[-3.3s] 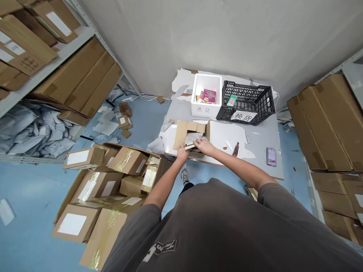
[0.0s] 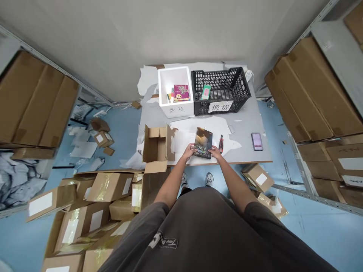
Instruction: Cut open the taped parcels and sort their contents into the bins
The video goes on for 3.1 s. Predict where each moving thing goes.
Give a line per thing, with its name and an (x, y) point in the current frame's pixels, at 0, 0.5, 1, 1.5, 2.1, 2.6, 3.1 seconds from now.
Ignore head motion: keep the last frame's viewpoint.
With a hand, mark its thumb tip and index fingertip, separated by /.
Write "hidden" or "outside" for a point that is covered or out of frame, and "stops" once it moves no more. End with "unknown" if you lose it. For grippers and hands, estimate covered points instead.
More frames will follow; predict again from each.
dark-covered book: (203, 143) (197, 132) (194, 132) (188, 131) (197, 132) stops
white paper slip: hidden hidden (210, 141) (220, 148) stops
left hand: (198, 150)/(196, 145) (187, 145)/(184, 136) (184, 146)/(181, 137) (179, 146)/(175, 138) (191, 146)/(184, 134) (190, 144)/(185, 125) (187, 143)/(180, 127)
right hand: (208, 149)/(209, 145) (208, 139)/(210, 133) (212, 135)/(213, 136) (211, 135)/(218, 128) (203, 142)/(206, 135) (206, 141)/(209, 131) (207, 141)/(210, 132)

